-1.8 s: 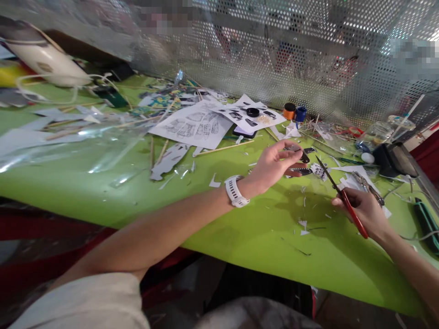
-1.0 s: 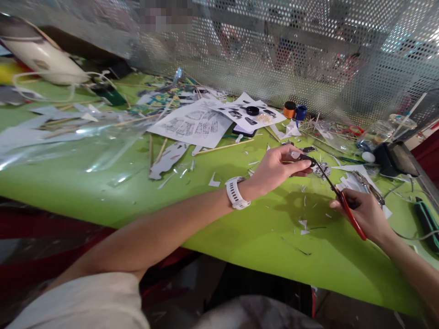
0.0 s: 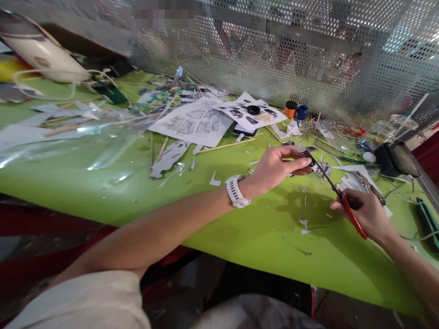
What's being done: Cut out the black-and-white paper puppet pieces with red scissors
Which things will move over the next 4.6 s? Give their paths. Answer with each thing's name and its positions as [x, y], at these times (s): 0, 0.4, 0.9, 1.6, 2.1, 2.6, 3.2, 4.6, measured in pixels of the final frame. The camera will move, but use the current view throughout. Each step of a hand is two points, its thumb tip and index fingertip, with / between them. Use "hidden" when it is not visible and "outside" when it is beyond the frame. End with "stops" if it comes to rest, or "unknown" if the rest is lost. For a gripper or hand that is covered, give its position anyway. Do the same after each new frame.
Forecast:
small black paper puppet piece: [308, 159] [309, 159] [311, 162] [313, 165] [315, 167] [316, 168] [319, 166] [320, 170]
left hand: [315, 162]/[308, 163] [315, 165]/[310, 166] [317, 168]/[308, 162] [315, 168]/[311, 170] [317, 170]/[313, 172] [318, 172]/[315, 173] [319, 167]/[315, 168] [319, 170]/[317, 171]

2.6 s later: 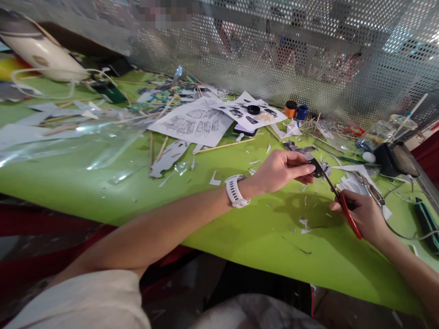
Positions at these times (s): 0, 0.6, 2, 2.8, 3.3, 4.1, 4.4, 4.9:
small black paper puppet piece: [316, 167] [319, 166] [320, 170] [316, 172] [318, 172] [317, 176] [317, 177] [317, 181]

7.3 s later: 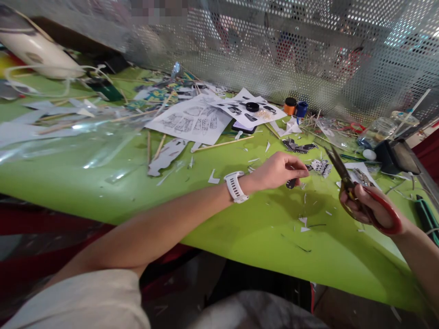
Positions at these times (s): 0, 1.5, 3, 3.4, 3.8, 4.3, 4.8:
red-handled scissors: [351, 188] [352, 181] [343, 188] stops
small black paper puppet piece: [292, 182] [289, 191] [300, 160] [308, 165] stops
left hand: [313, 178]/[307, 177] [305, 184]/[304, 170] [310, 161]/[306, 160] [315, 167]/[314, 164] [316, 169]/[314, 162] stops
right hand: [351, 184]/[342, 201] [350, 181]/[343, 195] [327, 198]/[340, 201] stops

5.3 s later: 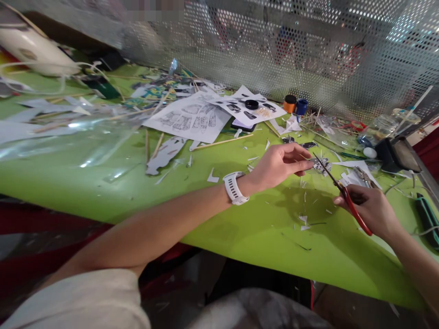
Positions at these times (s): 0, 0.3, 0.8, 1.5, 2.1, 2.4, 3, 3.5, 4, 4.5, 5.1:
small black paper puppet piece: [309, 162] [309, 161] [294, 147] [301, 148] [302, 149] [302, 151] [302, 151] [303, 147] [311, 146] [314, 145] [315, 145]
left hand: [316, 167]/[310, 162] [317, 166]/[306, 161] [307, 156]/[304, 147] [311, 161]/[309, 151] [313, 161]/[306, 153] [313, 162]/[305, 154] [314, 161]/[306, 155] [312, 156]/[308, 154] [310, 158]/[309, 150] [310, 155]/[307, 148] [310, 154]/[307, 148]

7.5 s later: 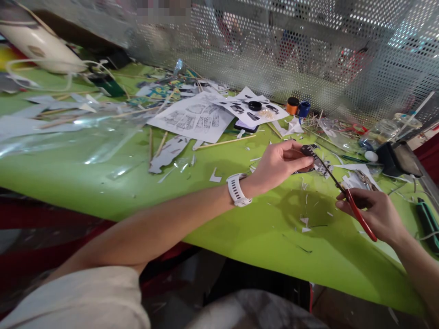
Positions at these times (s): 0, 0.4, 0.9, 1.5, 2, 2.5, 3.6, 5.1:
red-handled scissors: hidden [344, 191] [343, 192] [344, 193] [344, 193] [344, 192] [343, 194] [354, 185]
small black paper puppet piece: [308, 152] [309, 151] [309, 152] [310, 152] [310, 152] [310, 152] [314, 161] [316, 165]
left hand: [315, 163]/[310, 158] [316, 164]/[312, 159] [317, 164]/[313, 161] [318, 167]/[313, 162] [317, 166]/[301, 155] [317, 165]/[302, 154] [316, 166]/[307, 157] [317, 169]/[316, 156]

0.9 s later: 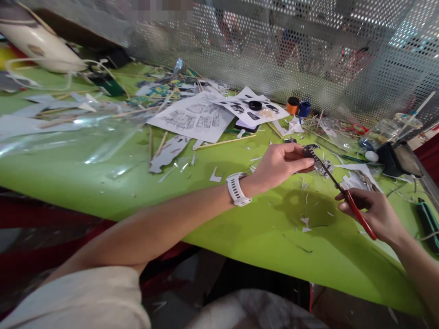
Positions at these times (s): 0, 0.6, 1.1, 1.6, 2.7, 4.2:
red-handled scissors: [344, 192] [344, 193] [344, 193] [344, 192] [343, 194] [354, 185]
small black paper puppet piece: [309, 152] [311, 152] [310, 151] [311, 152] [314, 161] [317, 165]
left hand: [317, 163]/[313, 161] [318, 167]/[313, 162] [317, 166]/[301, 155] [318, 165]/[302, 154] [316, 166]/[308, 157] [318, 169]/[317, 156]
right hand: [332, 204]/[335, 205] [332, 205]/[335, 207] [330, 204]/[338, 209] [330, 202]/[339, 210] [330, 207]/[334, 207] [337, 190]/[349, 203]

